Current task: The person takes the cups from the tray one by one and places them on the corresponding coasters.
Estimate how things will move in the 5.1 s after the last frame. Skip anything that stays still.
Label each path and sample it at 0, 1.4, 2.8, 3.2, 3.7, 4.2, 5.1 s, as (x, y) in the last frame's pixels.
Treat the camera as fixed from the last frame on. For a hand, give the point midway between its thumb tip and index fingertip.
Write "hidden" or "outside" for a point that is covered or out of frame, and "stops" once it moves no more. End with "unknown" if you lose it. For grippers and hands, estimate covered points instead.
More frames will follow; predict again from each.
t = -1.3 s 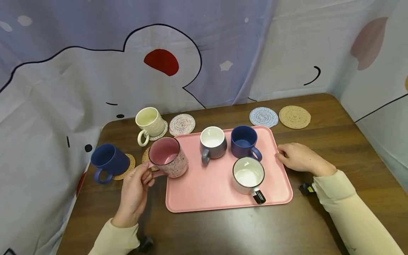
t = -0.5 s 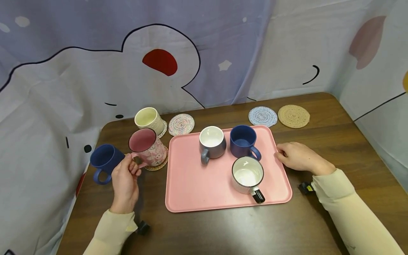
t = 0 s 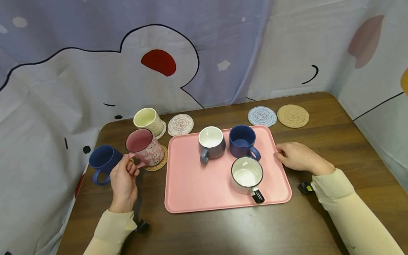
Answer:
gray mug with white interior: (212, 142) (212, 142) (212, 142) (212, 142) (212, 142) (212, 142) (189, 123)
left hand: (130, 157) (127, 156) (171, 153) (191, 154) (204, 154) (204, 154) (187, 136)

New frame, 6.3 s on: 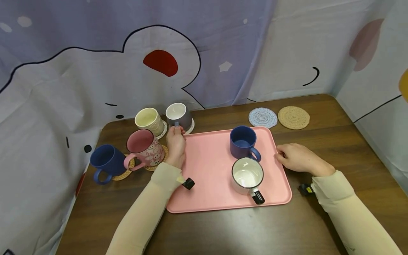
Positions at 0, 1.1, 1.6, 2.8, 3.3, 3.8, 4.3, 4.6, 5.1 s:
dark blue mug: (243, 142) (243, 142) (243, 142) (243, 142) (243, 142) (243, 142) (245, 139) (253, 129) (278, 113)
left hand: (179, 128) (179, 155) (169, 168) stops
right hand: (275, 157) (275, 156) (275, 157) (251, 154) (249, 155) (252, 153) (256, 150) (265, 140) (287, 124)

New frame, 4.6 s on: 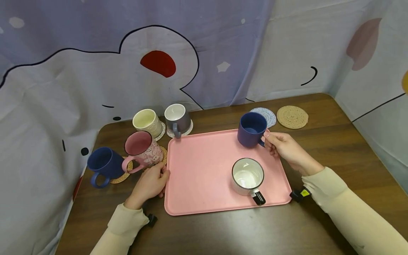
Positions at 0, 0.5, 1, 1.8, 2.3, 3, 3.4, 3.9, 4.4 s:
dark blue mug: (252, 130) (277, 113) (293, 106) (297, 108) stops
right hand: (264, 140) (286, 124) (299, 117) (303, 117) (304, 118) (303, 119) (307, 116) (314, 115) (301, 132)

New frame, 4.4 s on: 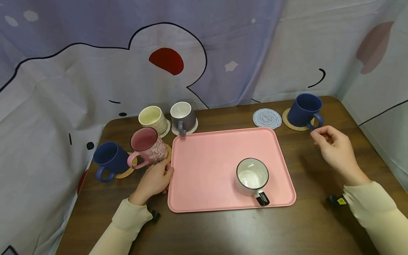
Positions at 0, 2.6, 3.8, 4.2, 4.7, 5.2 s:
white mug with black rim and handle: (252, 176) (252, 176) (259, 136) (265, 118) (268, 110) (270, 109)
right hand: (307, 134) (261, 199) (272, 151) (276, 132) (277, 121) (278, 119)

